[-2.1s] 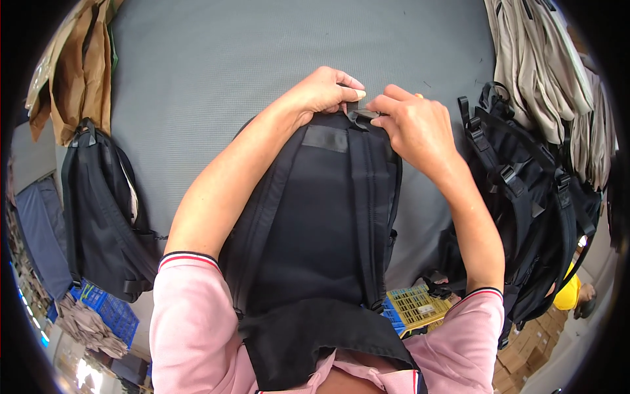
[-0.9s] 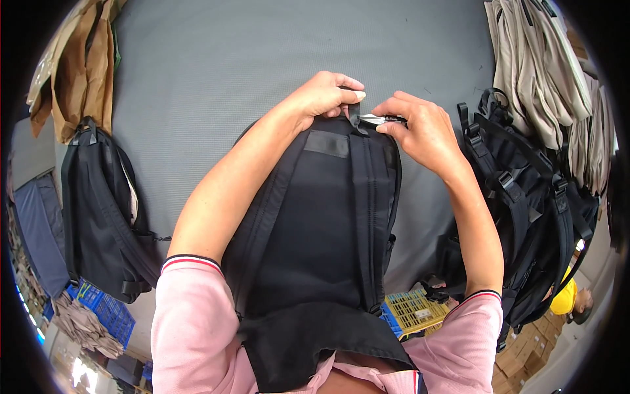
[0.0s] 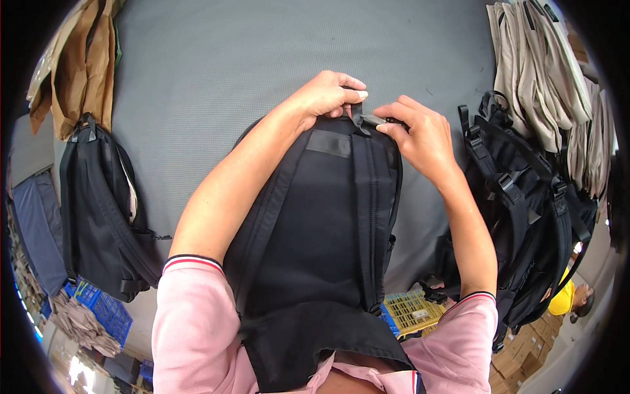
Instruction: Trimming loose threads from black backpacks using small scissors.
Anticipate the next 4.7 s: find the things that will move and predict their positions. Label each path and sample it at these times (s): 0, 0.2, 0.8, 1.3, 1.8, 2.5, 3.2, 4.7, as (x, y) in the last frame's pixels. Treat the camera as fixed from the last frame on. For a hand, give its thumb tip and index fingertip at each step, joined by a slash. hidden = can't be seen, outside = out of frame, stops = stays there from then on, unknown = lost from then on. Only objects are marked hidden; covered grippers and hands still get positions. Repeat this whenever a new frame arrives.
small thread scissors with orange cord: (382, 121) (382, 123) (344, 83) (352, 83) (356, 95) (351, 91) (350, 99) (354, 93)
left hand: (364, 97)/(362, 91) (360, 88)/(360, 87) (323, 108)/(303, 96) (323, 107)/(330, 106) (323, 102)/(327, 96) (318, 102)/(328, 92) (319, 104)/(330, 93) (324, 108)/(330, 91)
right hand: (385, 126)/(383, 115) (381, 126)/(380, 114) (344, 87)/(341, 80) (341, 94)/(343, 90) (355, 103)/(357, 89) (352, 100)/(352, 88) (358, 104)/(356, 90) (351, 101)/(355, 89)

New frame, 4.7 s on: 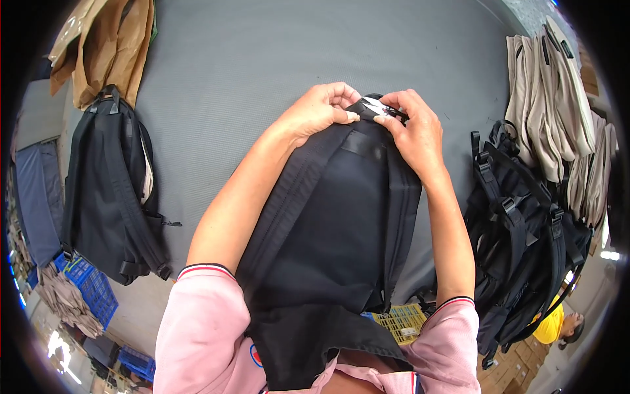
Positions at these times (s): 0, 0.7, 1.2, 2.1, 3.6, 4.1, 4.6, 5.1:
black backpack: (335, 213) (331, 214) (325, 219) (322, 220) (331, 220) (349, 221) (341, 214) (333, 219)
small thread scissors with orange cord: (384, 109) (397, 162) (403, 194) (346, 193) (349, 213) (414, 183) (383, 214) (394, 209)
left hand: (355, 119)/(361, 104) (322, 99)/(323, 88) (315, 168)/(300, 158) (312, 167)/(300, 162) (313, 70)/(320, 57) (377, 156)/(381, 132) (380, 102)/(367, 110) (365, 89)/(354, 76)
right hand: (380, 116)/(385, 105) (408, 145)/(425, 144) (387, 188)/(405, 183) (362, 192)/(356, 183) (360, 209)/(353, 197) (400, 179)/(396, 176) (369, 209)/(384, 221) (377, 210)/(389, 215)

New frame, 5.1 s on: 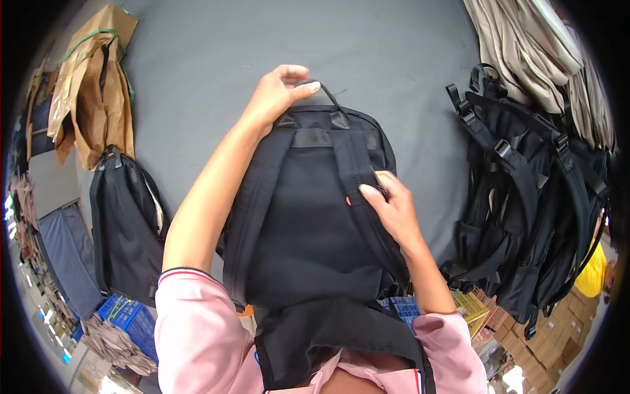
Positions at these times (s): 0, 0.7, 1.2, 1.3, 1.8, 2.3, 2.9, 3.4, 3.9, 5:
black backpack: (313, 207) (314, 226) (317, 204) (314, 208) (314, 227) (304, 257) (305, 295) (310, 301) (312, 299) (317, 267)
small thread scissors with orange cord: (380, 186) (437, 137) (397, 139) (390, 151) (364, 189) (328, 270) (326, 331) (337, 318) (333, 325) (310, 282)
left hand: (314, 83)/(305, 75) (213, 123)/(219, 112) (259, 121)/(259, 119) (256, 124)/(256, 124) (266, 146)/(268, 157) (297, 302)/(291, 272) (308, 305)/(286, 294) (312, 327)/(299, 313) (318, 329)/(302, 313) (293, 310)/(293, 312)
right hand: (362, 190)/(378, 193) (418, 130)/(413, 119) (381, 136)/(395, 124) (379, 149)/(397, 128) (341, 187)/(340, 168) (299, 287)/(300, 264) (312, 335)/(315, 339) (332, 322)/(338, 314) (331, 323)/(338, 323) (299, 287)/(280, 269)

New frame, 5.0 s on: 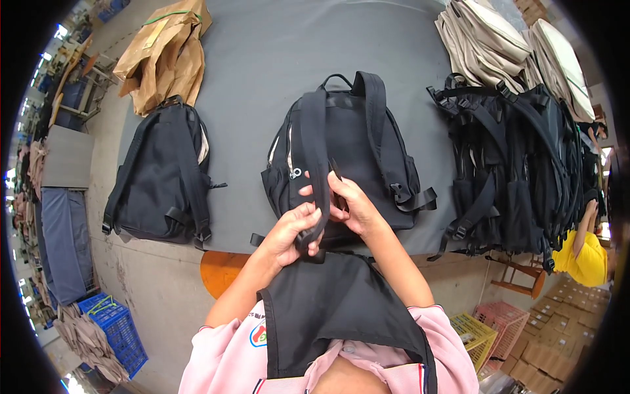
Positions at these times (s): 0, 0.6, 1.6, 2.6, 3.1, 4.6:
black backpack: (345, 158) (343, 155) (341, 160) (339, 169) (334, 165) (337, 159)
small thread scissors with orange cord: (337, 179) (346, 158) (360, 195) (366, 195) (323, 204) (344, 199)
left hand: (319, 208)/(317, 217) (337, 216)/(331, 200) (337, 208)/(332, 190) (320, 162)/(331, 149) (263, 214)/(275, 217) (317, 194)/(324, 196)
right hand: (330, 172)/(311, 175) (334, 160)/(321, 164) (353, 199)/(360, 184) (353, 195)/(353, 185) (315, 207)/(311, 193) (345, 204)/(347, 191)

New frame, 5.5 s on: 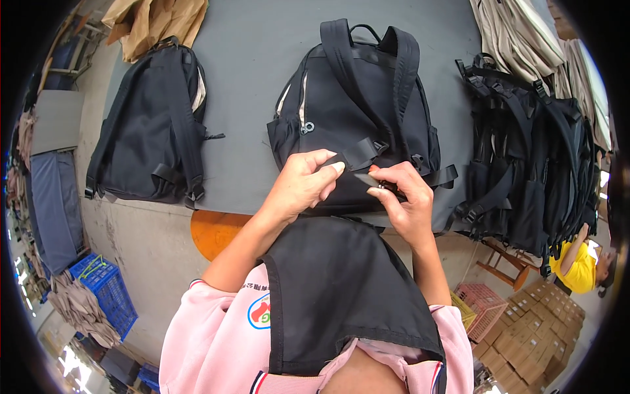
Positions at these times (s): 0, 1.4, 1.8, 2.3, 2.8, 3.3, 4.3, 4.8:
black backpack: (356, 123) (356, 117) (358, 120) (352, 130) (357, 138) (371, 145) (380, 130) (380, 127)
small thread scissors with orange cord: (378, 183) (390, 171) (377, 173) (374, 211) (360, 221) (381, 239) (410, 227) (433, 238)
left hand: (342, 164)/(347, 167) (354, 171)/(350, 137) (355, 173)/(352, 135) (288, 145)/(294, 134) (305, 194)/(308, 178) (374, 196)/(363, 184) (375, 196)/(390, 175) (375, 190)/(385, 183)
right hand: (370, 189)/(377, 173) (382, 176)/(395, 163) (373, 176)/(384, 168) (365, 208)/(367, 196) (356, 223)/(356, 203) (377, 225)/(389, 218) (389, 204)/(400, 204) (416, 220)/(428, 210)

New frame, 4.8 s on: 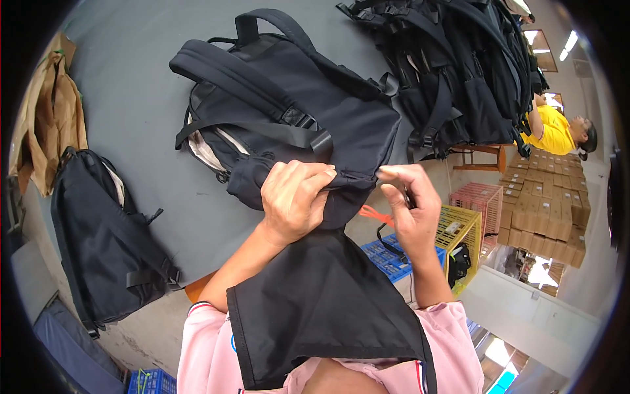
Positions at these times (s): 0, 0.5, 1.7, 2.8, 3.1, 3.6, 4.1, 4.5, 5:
black backpack: (293, 118) (293, 123) (296, 124) (295, 131) (280, 132) (324, 121) (328, 106) (319, 112) (313, 113)
small thread scissors with orange cord: (406, 195) (378, 176) (378, 184) (401, 159) (370, 142) (390, 125) (414, 122) (404, 119) (399, 120)
left hand: (324, 179)/(329, 171) (332, 179)/(337, 178) (337, 184)/(335, 185) (267, 251)/(283, 222) (352, 130)/(351, 116) (372, 97)/(359, 93) (375, 98)/(373, 97) (376, 98)/(368, 81) (372, 97)/(364, 80)
right hand: (380, 186)/(386, 171) (379, 183)/(383, 166) (381, 193)/(384, 179) (389, 157)/(389, 158) (357, 135)/(361, 139) (371, 128)/(373, 120) (408, 127)/(411, 112) (408, 129)/(410, 111) (399, 126)/(397, 112)

